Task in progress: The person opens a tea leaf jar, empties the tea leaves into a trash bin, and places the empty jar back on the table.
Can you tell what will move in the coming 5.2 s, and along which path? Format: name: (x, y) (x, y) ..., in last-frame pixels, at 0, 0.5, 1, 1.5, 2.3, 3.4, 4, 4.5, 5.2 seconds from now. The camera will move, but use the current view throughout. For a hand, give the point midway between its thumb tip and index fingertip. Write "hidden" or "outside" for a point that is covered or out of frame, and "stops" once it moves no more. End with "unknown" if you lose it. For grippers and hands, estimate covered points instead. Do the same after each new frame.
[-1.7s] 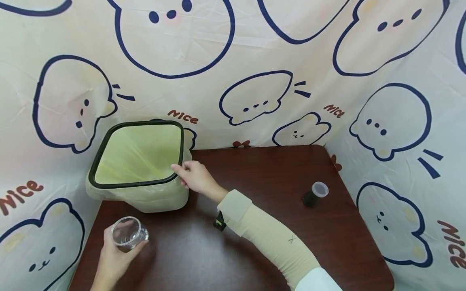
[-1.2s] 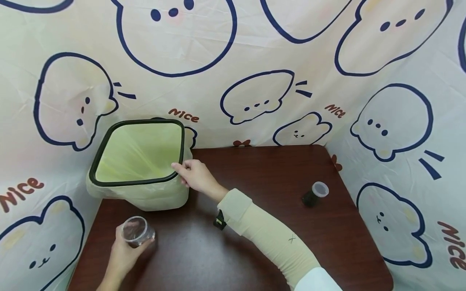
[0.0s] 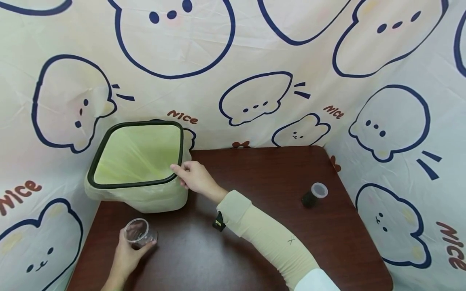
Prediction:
right hand: (172, 174) (172, 174) (172, 174) (172, 173) (180, 166) (248, 168) (283, 167) (303, 172) (310, 184)

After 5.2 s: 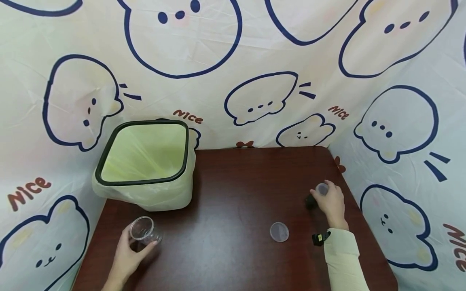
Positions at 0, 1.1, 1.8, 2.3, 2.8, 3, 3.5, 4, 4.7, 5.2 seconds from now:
slim clear jar of tea leaves: (315, 197) (315, 198) (312, 195) (310, 192) (304, 191) (301, 190) (293, 189) (285, 191) (273, 195) (261, 198)
round translucent jar lid: (323, 189) (325, 190) (325, 188) (322, 187) (317, 185) (314, 184) (306, 183) (298, 183) (285, 186) (273, 190)
left hand: (141, 233) (122, 221) (129, 215) (144, 210) (155, 208) (161, 207) (178, 206) (193, 204) (222, 202) (238, 203)
right hand: (314, 185) (318, 185) (318, 183) (315, 182) (309, 181) (306, 180) (297, 179) (289, 180) (276, 182) (263, 186)

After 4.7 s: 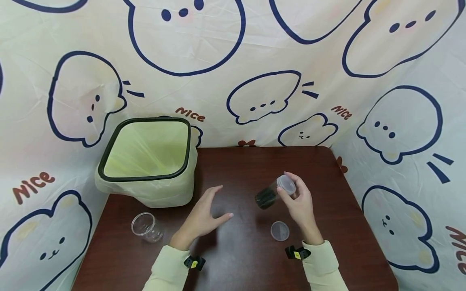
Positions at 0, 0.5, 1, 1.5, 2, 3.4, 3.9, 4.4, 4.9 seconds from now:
slim clear jar of tea leaves: (274, 193) (262, 196) (253, 202) stops
round translucent jar lid: (286, 185) (274, 189) (263, 194) (259, 197) stops
left hand: (223, 200) (239, 202) (247, 203) (248, 204) (248, 209) stops
right hand: (277, 181) (264, 185) (253, 191) (249, 194) stops

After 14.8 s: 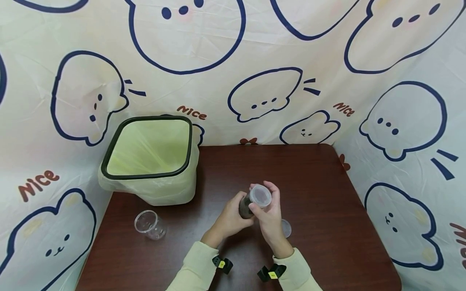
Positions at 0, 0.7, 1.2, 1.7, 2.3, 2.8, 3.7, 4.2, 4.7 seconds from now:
round translucent jar lid: (261, 196) (260, 196) (260, 197) (261, 197) (261, 197) (261, 196) (277, 193) (283, 191) (297, 194)
right hand: (252, 193) (251, 194) (251, 194) (250, 196) (251, 194) (253, 193) (268, 191) (276, 189) (290, 194)

